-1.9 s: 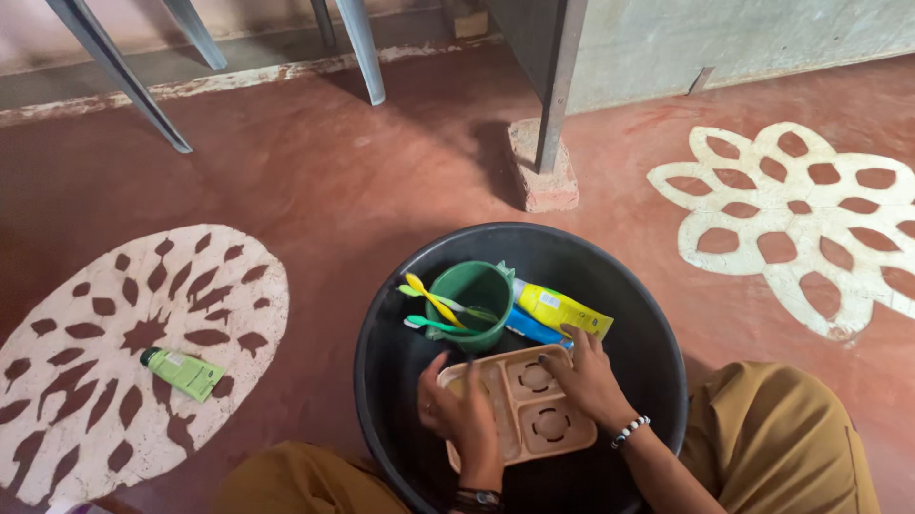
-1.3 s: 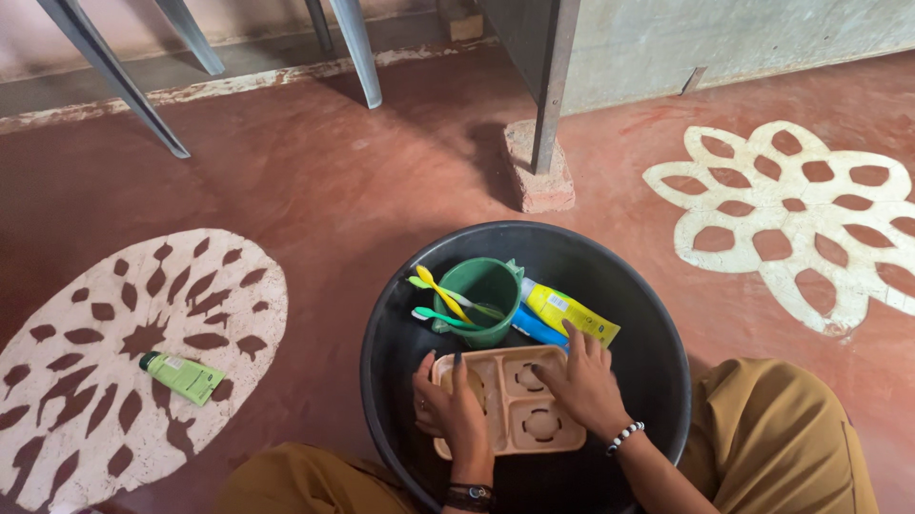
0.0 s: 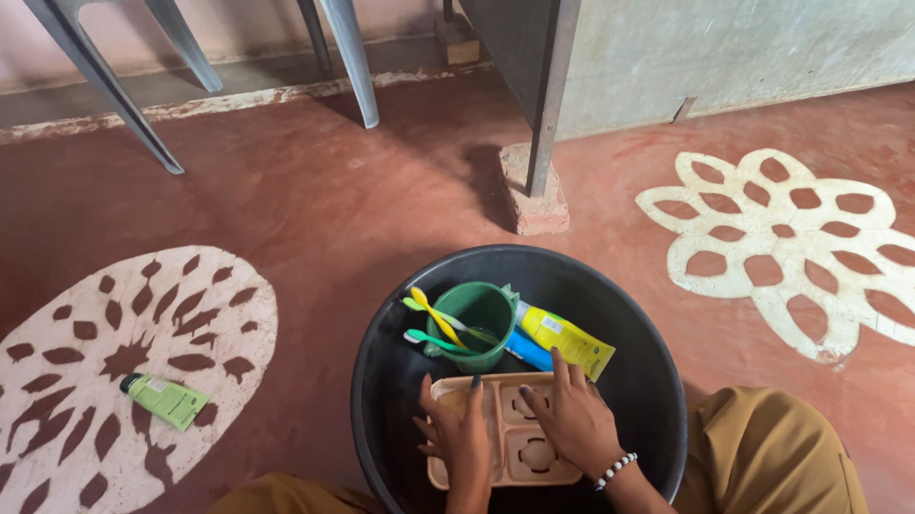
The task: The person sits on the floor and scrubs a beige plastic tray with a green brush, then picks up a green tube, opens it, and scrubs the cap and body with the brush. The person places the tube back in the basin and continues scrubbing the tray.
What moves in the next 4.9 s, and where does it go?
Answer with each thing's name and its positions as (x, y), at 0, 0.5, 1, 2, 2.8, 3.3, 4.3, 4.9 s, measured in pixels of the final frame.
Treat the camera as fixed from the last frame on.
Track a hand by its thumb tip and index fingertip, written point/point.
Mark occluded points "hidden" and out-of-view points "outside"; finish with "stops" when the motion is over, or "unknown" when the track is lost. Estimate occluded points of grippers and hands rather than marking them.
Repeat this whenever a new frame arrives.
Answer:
beige plastic soap tray: (505, 430) (504, 431) (506, 436) (526, 439) (613, 450) stops
light green tube with dark green flip cap: (164, 400) (164, 400) (164, 400) (164, 400) (164, 400) (449, 295) (546, 346) (553, 409)
left hand: (478, 381)/(427, 381) (478, 385)/(429, 383) (478, 388)/(435, 382) (516, 381)/(465, 359) (493, 285)/(474, 270) (442, 319)/(439, 321) (540, 338)/(534, 325) (545, 410)/(540, 385)
right hand: (525, 392)/(558, 351) (516, 388)/(558, 340) (509, 376)/(549, 313) (530, 381)/(557, 356) (498, 306)/(500, 292) (444, 333)/(426, 300) (568, 392)/(546, 385) (570, 452)/(562, 447)

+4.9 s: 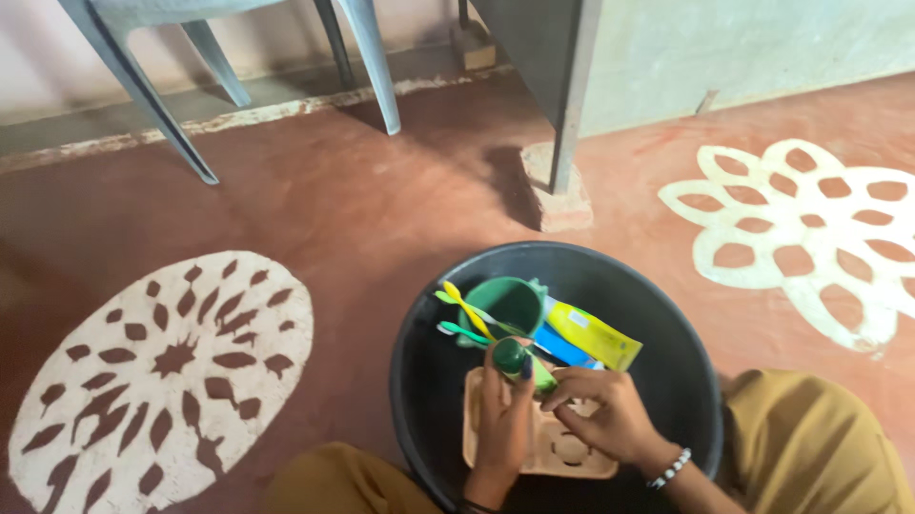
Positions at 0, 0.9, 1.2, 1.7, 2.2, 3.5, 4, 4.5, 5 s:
light green tube with dark green flip cap: (526, 368) (500, 382) (516, 393) (516, 394) (508, 388) (506, 362) (501, 366) (508, 337) (518, 334)
left hand: (530, 371)/(526, 346) (523, 382)/(501, 355) (535, 396)/(507, 359) (543, 401)/(520, 383) (533, 396)/(511, 373) (510, 382)/(514, 375) (489, 366)/(502, 371) (506, 374)/(508, 359) (522, 383)/(506, 352)
right hand: (559, 411)/(550, 406) (504, 375)/(514, 358) (515, 378)/(523, 371) (522, 377)/(540, 387) (530, 349)/(532, 379) (523, 355)/(519, 348) (502, 374)/(505, 373) (511, 359)/(509, 340) (513, 362)/(520, 343)

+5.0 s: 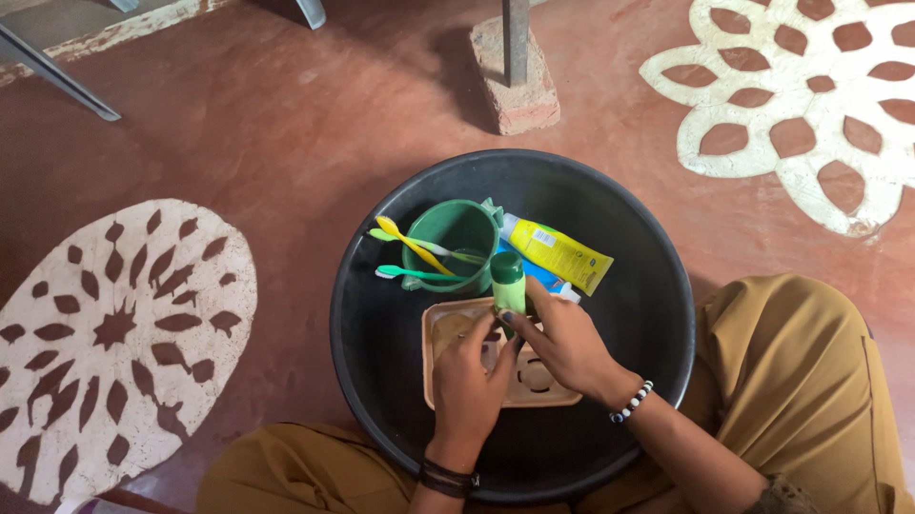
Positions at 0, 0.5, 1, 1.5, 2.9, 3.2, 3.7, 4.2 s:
light green tube with dark green flip cap: (509, 297) (493, 318) (486, 335) (483, 337) (485, 331) (486, 326) (454, 315) (454, 317)
left hand: (518, 339)/(499, 306) (514, 333)/(482, 302) (487, 324)/(476, 306) (488, 324)/(474, 311) (487, 326)/(471, 312) (479, 320)/(485, 339) (473, 313)/(472, 315) (466, 316)/(473, 325)
right hand: (508, 316)/(514, 294) (509, 339)/(485, 289) (495, 350)/(490, 310) (493, 349)/(492, 342) (489, 355)/(494, 316) (490, 347)/(491, 327) (488, 367)/(477, 323) (489, 343)/(496, 329)

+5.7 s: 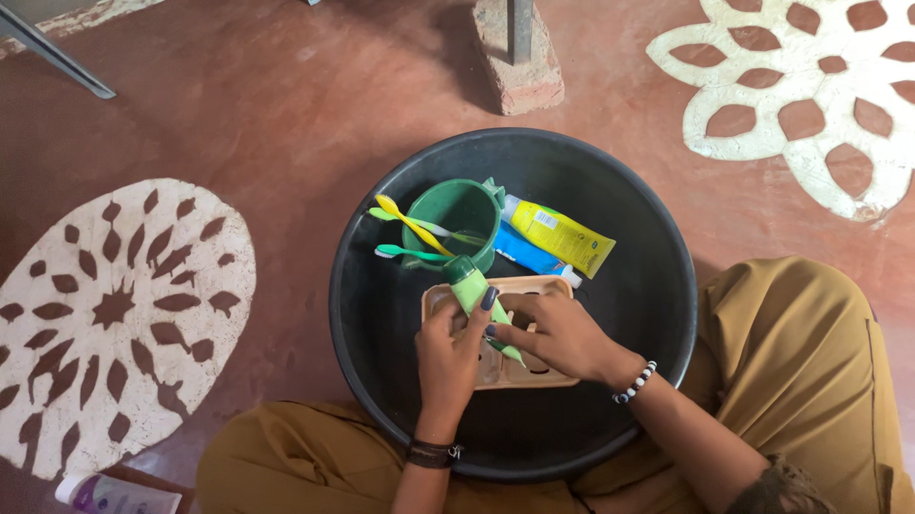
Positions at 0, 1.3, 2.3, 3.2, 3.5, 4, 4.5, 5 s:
light green tube with dark green flip cap: (482, 306) (510, 323) (516, 333) (495, 324) (495, 327) (495, 316) stops
left hand: (489, 301)/(487, 296) (527, 327)/(524, 314) (529, 339)/(527, 324) (518, 334)/(501, 309) (516, 331)/(501, 305) (521, 325)/(497, 301) stops
right hand: (495, 332)/(495, 313) (516, 277)/(514, 278) (532, 268)/(540, 302) (572, 253)/(527, 293) (608, 238)/(543, 270) (655, 211)/(542, 195) (618, 216)/(576, 203) (628, 221)/(598, 225)

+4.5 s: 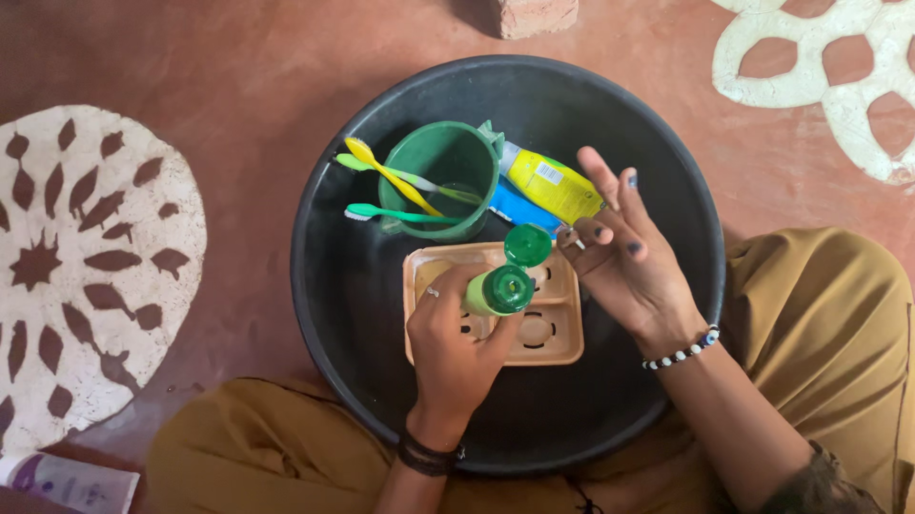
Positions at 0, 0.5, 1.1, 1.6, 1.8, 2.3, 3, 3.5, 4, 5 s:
right hand: (641, 175)/(590, 157) (657, 182)/(619, 185) (500, 322)/(513, 269) (497, 319)/(497, 279) (497, 319)/(498, 282) (495, 317)/(518, 288) (499, 312)/(528, 270) (497, 305)/(522, 237) (497, 310)/(513, 253) (501, 297)/(540, 257)

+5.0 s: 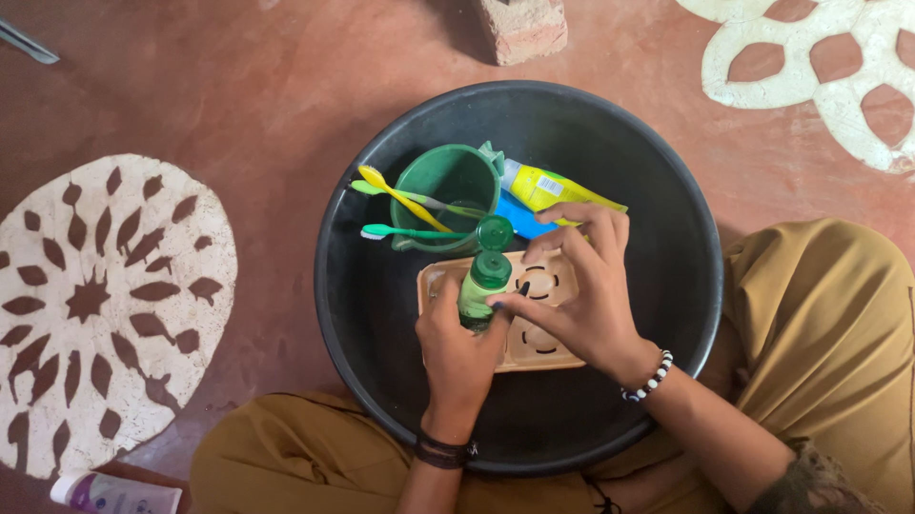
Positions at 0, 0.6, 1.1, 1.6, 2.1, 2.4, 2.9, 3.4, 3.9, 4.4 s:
light green tube with dark green flip cap: (482, 293) (487, 274) (492, 272) (494, 272) (496, 276) (502, 285) (496, 312) (478, 311) (479, 318) (481, 319)
left hand: (511, 297)/(486, 277) (504, 295)/(482, 251) (501, 297)/(481, 247) (501, 297)/(485, 250) (509, 300)/(490, 251) (517, 301)/(496, 254) (532, 306)/(509, 269) (509, 298)/(488, 265) (514, 301)/(502, 287) (508, 303)/(490, 278)
right hand: (497, 302)/(531, 263) (512, 279)/(522, 239) (518, 272)/(525, 242) (522, 266)/(515, 251) (524, 255)/(551, 232) (532, 252)/(538, 239) (541, 244)/(523, 248) (503, 298)/(487, 264) (509, 312)/(499, 288) (512, 308)/(518, 278)

